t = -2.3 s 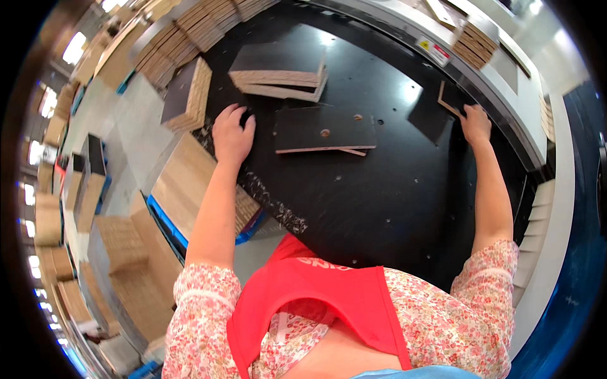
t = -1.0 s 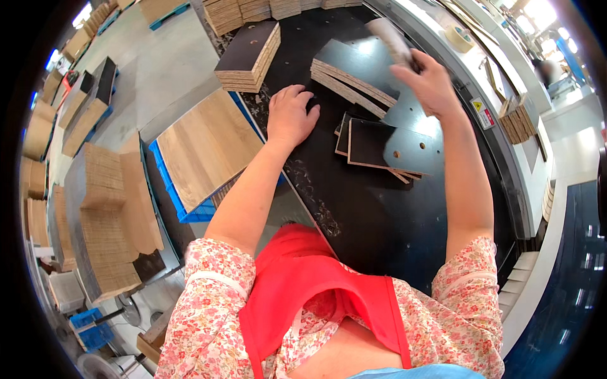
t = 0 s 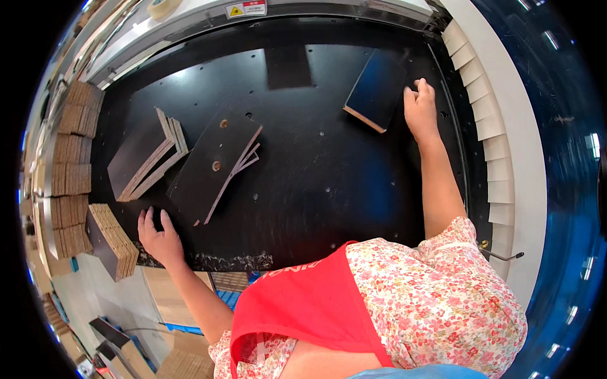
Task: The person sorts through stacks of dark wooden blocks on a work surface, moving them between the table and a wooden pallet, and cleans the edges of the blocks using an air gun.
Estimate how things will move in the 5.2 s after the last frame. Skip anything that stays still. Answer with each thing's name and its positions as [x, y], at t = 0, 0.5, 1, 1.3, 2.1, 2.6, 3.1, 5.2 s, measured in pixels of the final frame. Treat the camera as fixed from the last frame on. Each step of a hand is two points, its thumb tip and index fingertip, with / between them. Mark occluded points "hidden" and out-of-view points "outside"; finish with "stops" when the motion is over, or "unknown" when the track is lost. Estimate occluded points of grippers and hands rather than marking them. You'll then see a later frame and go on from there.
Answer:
dark rectangular board: [377, 90] [369, 67] [412, 31] [413, 32] [412, 33] [418, 33] [412, 36] hidden
right hand: [406, 88]/[412, 82] [385, 85]/[389, 81] [419, 43]/[427, 41] [395, 34]/[418, 43] [391, 28]/[417, 42] [400, 29]/[419, 43] [339, 82]/[345, 79] [286, 260]/[277, 259]

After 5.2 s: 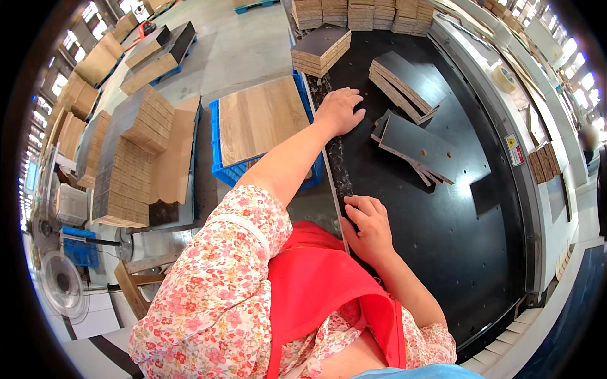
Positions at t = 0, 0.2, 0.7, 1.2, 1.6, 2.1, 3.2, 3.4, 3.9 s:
neat stack of dark boards: [321, 48] [321, 48] [321, 48] [327, 51] [303, 57] [241, 86] [244, 112] [244, 111] [241, 104]
left hand: [362, 111]/[360, 98] [362, 112]/[360, 99] [302, 61]/[292, 71] [309, 46]/[311, 60] [282, 61]/[287, 67] [229, 99]/[224, 107] [232, 123]/[234, 131] [229, 122]/[232, 133] [249, 118]/[231, 116]
right hand: [345, 221]/[347, 211] [346, 221]/[347, 211] [350, 221]/[352, 212] [355, 223]/[357, 214] [360, 222]/[360, 213] [370, 216]/[368, 207] [370, 213]/[371, 201] stops

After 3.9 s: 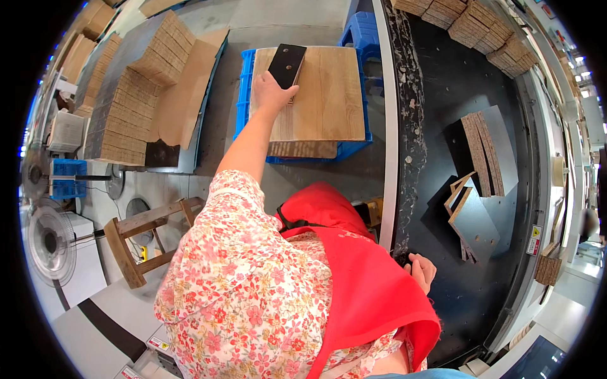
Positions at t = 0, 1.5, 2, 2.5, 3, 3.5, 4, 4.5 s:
left hand: [291, 87]/[267, 77] [294, 93]/[265, 70] [427, 123]/[423, 98] [439, 138]/[432, 110] stops
right hand: [407, 264]/[414, 259] [401, 261]/[407, 258] [397, 259]/[402, 256] [396, 254]/[401, 249] stops

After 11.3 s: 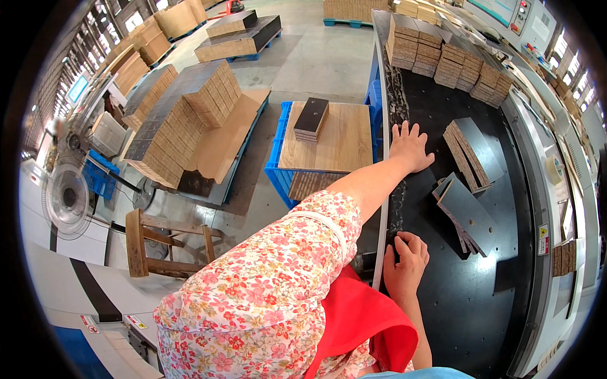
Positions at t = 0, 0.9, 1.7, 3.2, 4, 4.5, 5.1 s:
dark rectangular board: hidden hidden hidden hidden hidden [532, 324] [529, 286]

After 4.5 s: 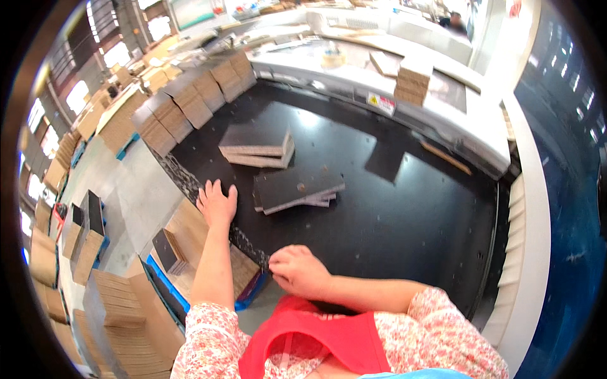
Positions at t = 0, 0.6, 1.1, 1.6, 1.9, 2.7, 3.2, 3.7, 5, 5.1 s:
dark rectangular board: [448, 153] [415, 134] [407, 140] [315, 182] stops
dark rectangular board: [254, 137] [254, 137] [254, 137] [254, 137] [253, 136] [429, 166] [444, 214] [446, 201] [489, 182] [490, 182]
left hand: [231, 188]/[214, 180] [236, 199]/[223, 186] [245, 199]/[234, 183] [251, 201]/[239, 185] [251, 201]/[240, 184] [244, 202]/[236, 186] [240, 203]/[234, 187] stops
right hand: [277, 276]/[277, 272] [424, 153]/[425, 149] [415, 150]/[414, 145] [315, 181]/[315, 168] [261, 155]/[264, 131] [452, 165]/[432, 156] [467, 227]/[463, 229] [445, 218]/[448, 213] [473, 175]/[487, 190] [474, 175]/[488, 190]

